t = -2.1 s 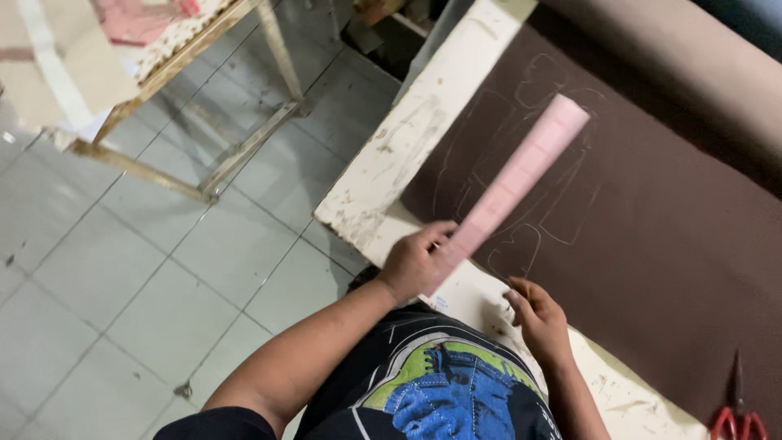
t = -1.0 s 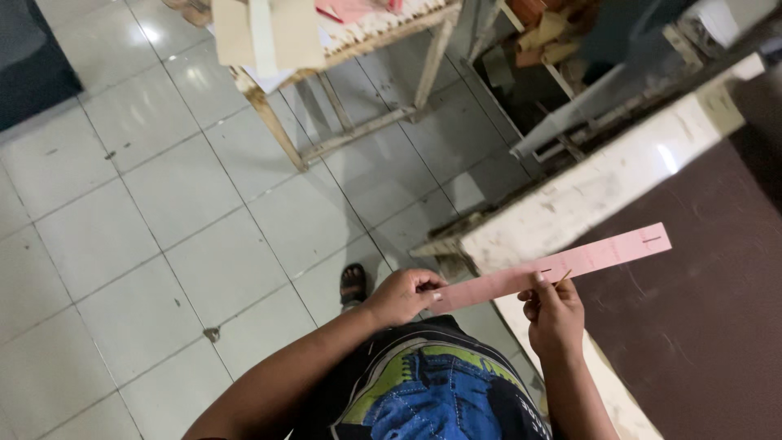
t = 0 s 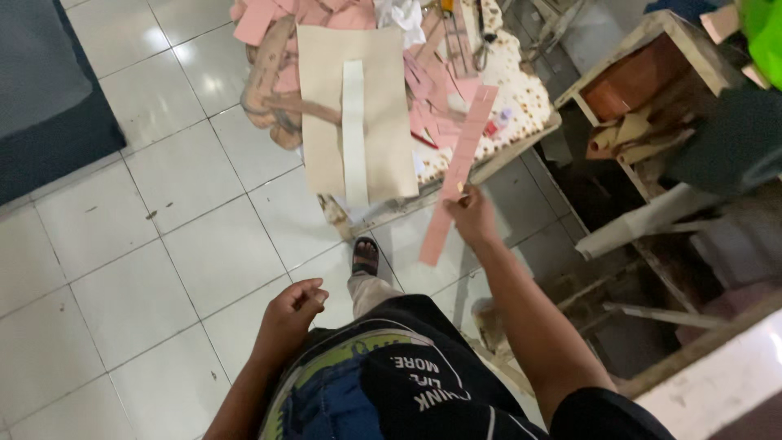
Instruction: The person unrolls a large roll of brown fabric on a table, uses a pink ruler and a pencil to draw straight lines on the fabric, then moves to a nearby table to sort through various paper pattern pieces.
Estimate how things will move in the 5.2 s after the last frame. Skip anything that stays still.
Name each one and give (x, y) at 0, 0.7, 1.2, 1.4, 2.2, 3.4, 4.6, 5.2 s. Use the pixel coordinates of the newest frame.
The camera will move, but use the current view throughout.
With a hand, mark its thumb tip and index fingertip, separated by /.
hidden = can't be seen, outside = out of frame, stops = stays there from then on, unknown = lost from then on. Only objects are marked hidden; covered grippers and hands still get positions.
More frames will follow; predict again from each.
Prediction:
long pink ruler strip: (459, 174) (466, 101) (466, 118) stops
large beige paper sheet: (356, 112) (356, 112) (356, 112) (356, 112) (356, 112) (298, 88) outside outside
white paper strip: (354, 132) (354, 132) (358, 126) (365, 130) (394, 109) (307, 78) hidden hidden
narrow curved brown pattern strip: (305, 109) (305, 109) (310, 112) (310, 114) (303, 82) hidden hidden hidden
left hand: (322, 297)/(320, 285) (310, 177)/(308, 179) (300, 137)/(303, 115) (295, 141)/(304, 120) (281, 114)/(282, 110) (245, 62)/(266, 59) (308, 156)/(314, 145) (327, 165)/(332, 153)
right hand: (443, 198)/(461, 184) (430, 158)/(446, 149) (355, 181)/(379, 170) (359, 187)/(375, 185) (405, 163)/(417, 162) (277, 154)/(291, 154) outside outside

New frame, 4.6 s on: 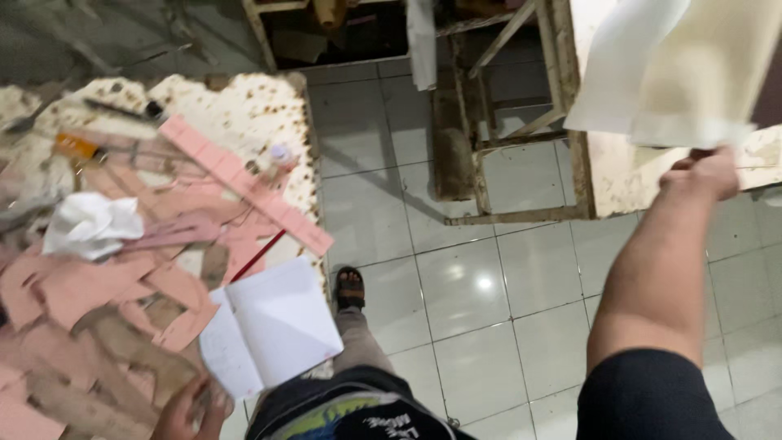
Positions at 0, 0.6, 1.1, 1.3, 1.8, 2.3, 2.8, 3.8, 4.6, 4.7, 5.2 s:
long pink ruler strip: (244, 183) (244, 183) (244, 183) (244, 183) (212, 175) outside (39, 375) (35, 349) (44, 309) (54, 325) (71, 359)
large beige paper sheet: (699, 73) (689, 114) hidden hidden hidden hidden hidden hidden hidden hidden hidden
tapered pink slotted pattern: (177, 230) (177, 230) (177, 230) (177, 230) (177, 230) (177, 230) (213, 209) (129, 340) (191, 96) (226, 89) (234, 112)
left hand: (227, 376)/(213, 361) (246, 355)/(230, 339) (248, 303)/(224, 274) (240, 308)/(217, 276) (172, 357)/(147, 324) (90, 351)/(109, 333) (127, 384)/(145, 370) (150, 354)/(161, 349) (153, 330)/(167, 315) (154, 344)/(169, 330) (155, 368)/(175, 365)
right hand: (735, 135)/(730, 138) (639, 98)/(642, 97) unknown

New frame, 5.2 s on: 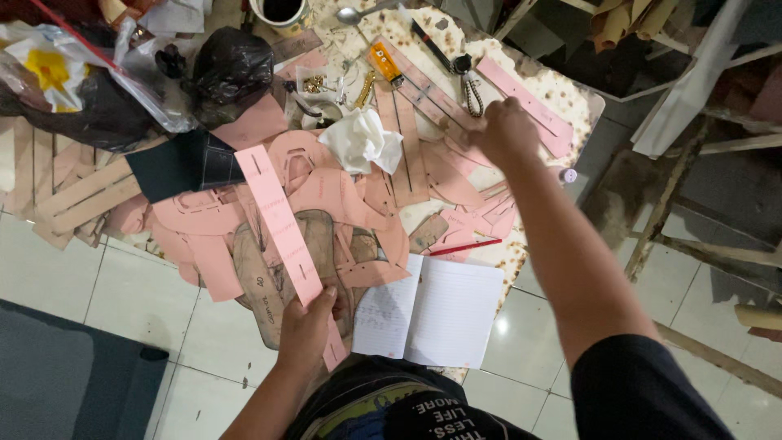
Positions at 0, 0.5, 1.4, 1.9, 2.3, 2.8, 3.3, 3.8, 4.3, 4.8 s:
long pink ruler strip: (290, 251) (304, 257) (296, 264) (293, 264) (302, 263) (299, 260) (289, 265) (290, 248) (293, 262) (291, 251)
pink rectangular slotted pattern: (430, 98) (429, 99) (517, 87) (511, 97) stops
tan rectangular slotted pattern: (401, 144) (401, 144) (401, 144) (384, 142) (375, 217) (311, 262) (300, 261) (301, 243) (306, 257) (309, 247)
crumpled white cloth: (362, 141) (362, 141) (362, 141) (362, 141) (362, 141) (362, 141) (362, 164) (394, 320) stops
left hand: (331, 291)/(341, 295) (339, 292)/(347, 294) (321, 290)/(328, 292) (319, 287)/(327, 293) (322, 284)/(331, 275) (325, 288)/(332, 289) (319, 287)/(322, 289) (319, 273)/(323, 274) (321, 285)/(323, 284) (325, 278)/(332, 276)
right hand: (469, 136)/(487, 121) (453, 146)/(479, 120) (534, 131)/(573, 104) (384, 199)/(400, 163) (378, 264)/(381, 242) (365, 253)/(371, 223) (401, 182)/(399, 176) (412, 285)/(410, 265) (381, 121)/(359, 105) (352, 175)/(352, 160)

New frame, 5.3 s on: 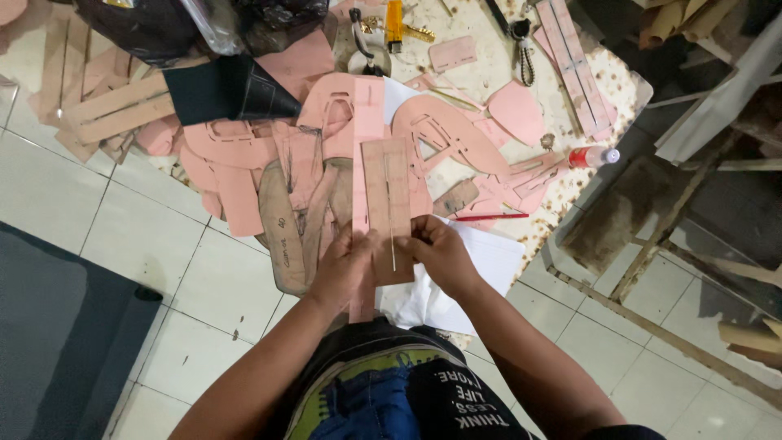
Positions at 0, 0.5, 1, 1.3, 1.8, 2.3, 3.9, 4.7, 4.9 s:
long pink ruler strip: (365, 202) (407, 234) (474, 240) stops
narrow curved brown pattern strip: (320, 214) (320, 214) (320, 214) (320, 214) (304, 192) (323, 221) (406, 244) (386, 273) (383, 276)
tan rectangular slotted pattern: (389, 210) (456, 234) (482, 208) (454, 214) (457, 223) (457, 223) (457, 223) (474, 220) (552, 206)
scribbled wide pink pattern: (299, 159) (299, 159) (299, 159) (299, 159) (313, 187) (368, 227) (591, 110) stops
left hand: (372, 235)/(380, 221) (401, 261)/(393, 239) (318, 248)/(283, 227) (333, 232)/(293, 196) (312, 206)/(291, 175) (331, 229)/(336, 227) (390, 233)/(396, 231) (375, 259)/(379, 258) (370, 262)/(375, 259)
right hand: (403, 240)/(403, 233) (464, 263)/(463, 255) (487, 226)/(496, 221) (447, 237)/(469, 222) (342, 241)/(351, 223) (367, 278)/(366, 278) (456, 227)/(482, 203) (485, 259)/(494, 250) (555, 242)/(562, 235)

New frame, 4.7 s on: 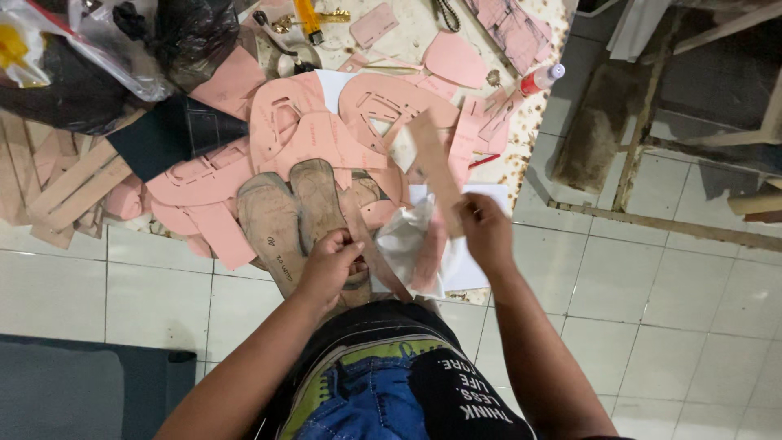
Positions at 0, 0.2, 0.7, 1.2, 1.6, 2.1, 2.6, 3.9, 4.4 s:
long pink ruler strip: (450, 192) (450, 192) (450, 192) (450, 192) (450, 192) (450, 192) (450, 192) (421, 211) (419, 213)
narrow curved brown pattern strip: (371, 251) (370, 255) (396, 255) (431, 214) (442, 229) (446, 223) (450, 211) (530, 111) (530, 111)
tan rectangular slotted pattern: (437, 174) (506, 134) (507, 113) (406, 176) (427, 204) (433, 197) (428, 189) (509, 90) (509, 90)
left hand: (360, 243)/(364, 241) (356, 247)/(361, 243) (380, 252)/(384, 248) (412, 219)/(414, 217) (422, 235)/(420, 241) (427, 226)/(426, 230) (422, 221)/(424, 224) (403, 194)/(394, 182) (402, 199)/(394, 182)
right hand: (463, 207)/(469, 196) (522, 168)/(527, 160) (533, 132)/(537, 118) (446, 205)/(443, 195) (434, 162)/(449, 130) (462, 158)/(460, 143) (462, 168)/(468, 146) (439, 139)/(448, 105) (455, 135)/(457, 111)

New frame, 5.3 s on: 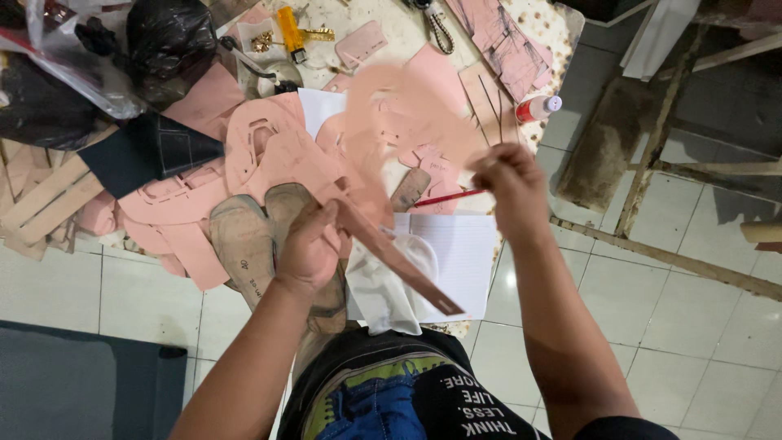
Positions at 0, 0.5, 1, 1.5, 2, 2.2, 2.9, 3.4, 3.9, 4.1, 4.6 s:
long pink ruler strip: (379, 242) (329, 260) (324, 258) (324, 264) (317, 261) (313, 257) (327, 253) (320, 252) (335, 258) stops
curved pink pattern with cutouts: (403, 116) (317, 196) (317, 196) (317, 196) (317, 196) (317, 196) hidden hidden hidden hidden hidden
curved pink pattern with cutouts: hidden (357, 133) (368, 146) (311, 193) stops
small pink oblong pattern pieces: hidden hidden hidden (403, 116) (392, 118) (392, 120) (356, 179) (326, 228) stops
rounded pink toe pattern: (437, 73) (437, 73) (437, 73) (437, 73) (437, 73) (437, 73) (437, 73) (434, 62) (384, 198) hidden hidden
left hand: (330, 208)/(341, 192) (291, 238)/(298, 229) (286, 236)/(298, 221) (288, 237)/(296, 230) (286, 242)/(293, 234) (284, 239)/(293, 230) (303, 232)/(311, 226) (293, 238)/(302, 225) (305, 236)/(313, 233) stops
right hand: (485, 165)/(486, 158) (411, 143)/(414, 110) (461, 161)/(457, 155) (402, 167)/(400, 142) (408, 139)/(402, 97) (410, 126)/(411, 105) (381, 150)/(392, 126) (450, 73)/(452, 66) (392, 191)/(400, 177) (441, 167)/(465, 154) (426, 157)/(438, 151)

